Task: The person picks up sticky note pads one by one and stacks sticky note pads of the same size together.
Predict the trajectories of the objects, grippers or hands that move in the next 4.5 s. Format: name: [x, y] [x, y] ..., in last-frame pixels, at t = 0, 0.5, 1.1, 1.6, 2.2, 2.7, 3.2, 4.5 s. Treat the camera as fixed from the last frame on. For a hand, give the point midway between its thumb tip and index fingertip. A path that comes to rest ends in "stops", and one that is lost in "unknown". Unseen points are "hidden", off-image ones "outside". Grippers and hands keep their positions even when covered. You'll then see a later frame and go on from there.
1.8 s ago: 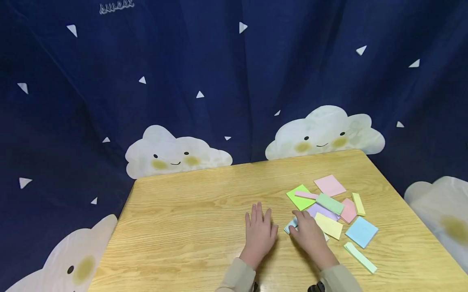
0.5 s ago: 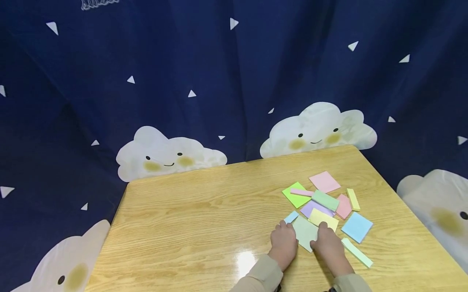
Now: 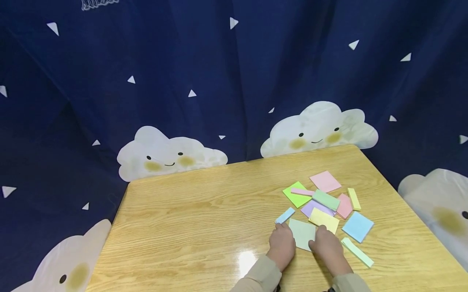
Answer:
pale green square sticky note pad: [302, 234] [298, 237] [288, 245] [278, 246] [263, 241] [253, 239] [245, 236] [245, 237]
left hand: [289, 233] [289, 243] [275, 254] [265, 256] [250, 252] [239, 247] [232, 245] [234, 247]
right hand: [318, 240] [314, 247] [305, 254] [295, 253] [278, 247] [267, 242] [261, 241] [282, 229]

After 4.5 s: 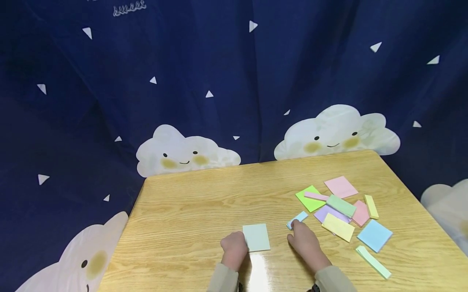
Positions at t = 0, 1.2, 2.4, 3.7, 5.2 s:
right hand: [294, 232] [342, 227] [348, 230] [348, 231] [341, 231]

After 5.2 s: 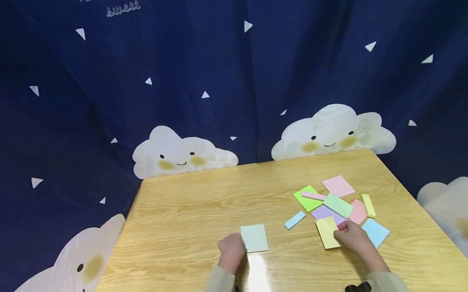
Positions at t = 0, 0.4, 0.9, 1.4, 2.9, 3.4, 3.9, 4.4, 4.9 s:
yellow rectangular sticky note pad: [328, 233] [325, 233] [320, 232] [317, 233] [291, 246] [285, 250] stops
right hand: [339, 231] [336, 232] [331, 231] [327, 232] [300, 246] [295, 251] stops

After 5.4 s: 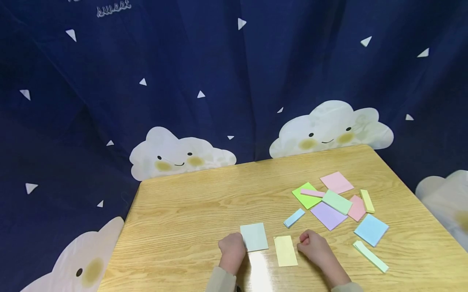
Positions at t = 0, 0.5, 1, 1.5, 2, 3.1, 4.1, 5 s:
right hand: [302, 243] [310, 232] [320, 227] [330, 227] [341, 228] unknown

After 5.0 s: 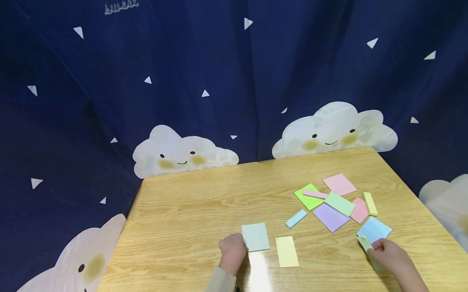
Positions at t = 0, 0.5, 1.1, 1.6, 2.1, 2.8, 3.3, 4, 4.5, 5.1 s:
pale green narrow sticky note pad: hidden hidden [364, 240] [362, 237] [359, 233] [353, 230] [348, 229] [337, 229] [327, 233] [315, 244]

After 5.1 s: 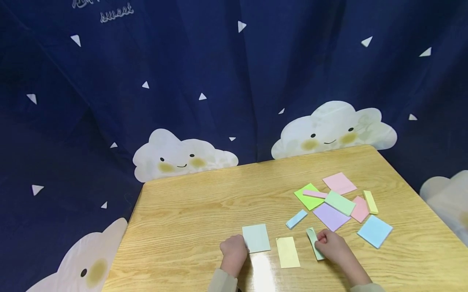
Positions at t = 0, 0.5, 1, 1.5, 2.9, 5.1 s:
right hand: [319, 241] [315, 246] [316, 248] [323, 242] [367, 224] [378, 235]

